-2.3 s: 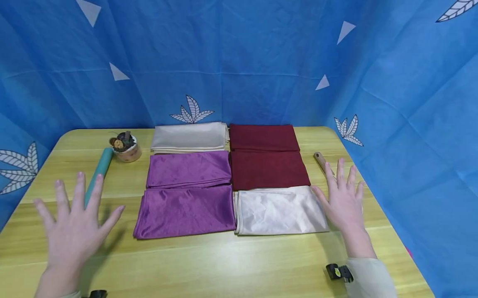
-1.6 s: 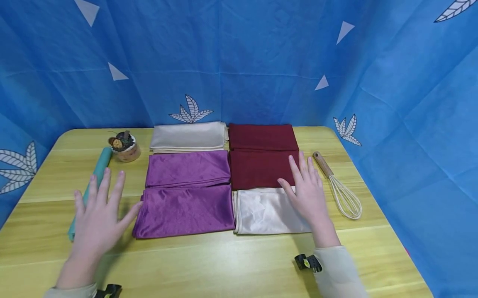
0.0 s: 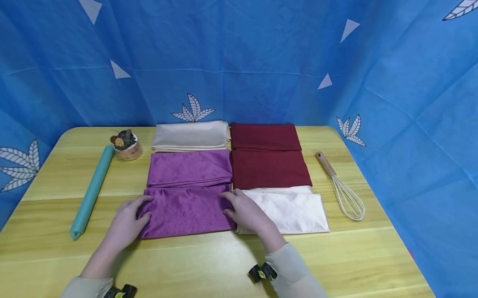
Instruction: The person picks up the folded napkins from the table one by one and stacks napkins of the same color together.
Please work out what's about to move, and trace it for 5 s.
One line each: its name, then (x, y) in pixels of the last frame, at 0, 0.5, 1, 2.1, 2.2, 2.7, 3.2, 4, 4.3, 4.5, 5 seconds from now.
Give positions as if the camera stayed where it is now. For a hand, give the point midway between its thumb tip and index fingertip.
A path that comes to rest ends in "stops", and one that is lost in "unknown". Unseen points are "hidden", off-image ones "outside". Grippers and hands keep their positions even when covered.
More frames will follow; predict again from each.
purple satin napkin: (187, 211) (186, 213) (184, 198) (190, 170) stops
white satin napkin: (282, 210) (282, 210) (282, 210) (282, 210) (282, 210) (282, 210) (282, 210) (276, 211) (272, 214) (269, 215) (258, 211)
left hand: (155, 204) (156, 207) (152, 195) (157, 163) (159, 166) (208, 199) (235, 212) (246, 212) (248, 215) (246, 214) (233, 210)
right hand: (224, 202) (221, 207) (221, 190) (233, 159) (238, 161) (260, 181) (298, 196) (307, 211) (300, 212) (295, 212) (286, 208)

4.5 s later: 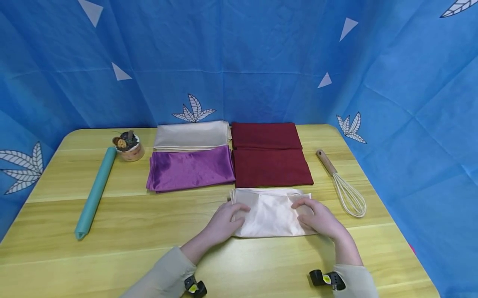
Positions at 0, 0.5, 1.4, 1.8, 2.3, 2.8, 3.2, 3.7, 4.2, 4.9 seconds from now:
white satin napkin: (271, 213) (261, 209) (202, 149) (195, 139) (189, 135) stops
left hand: (248, 213) (235, 209) (174, 146) (167, 133) (164, 127) (189, 136) (227, 156) (245, 164) (245, 169) (254, 174)
right hand: (297, 210) (287, 206) (239, 138) (231, 130) (224, 129) (227, 137) (243, 146) (276, 156) (300, 167) (303, 169)

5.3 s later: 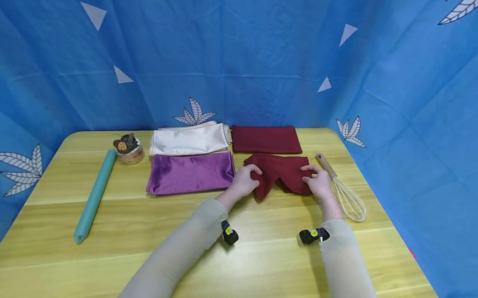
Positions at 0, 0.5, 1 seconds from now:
dark red napkin: (279, 171) (281, 158) (269, 137)
left hand: (260, 178) (255, 157) (246, 133)
right hand: (303, 173) (313, 156) (300, 136)

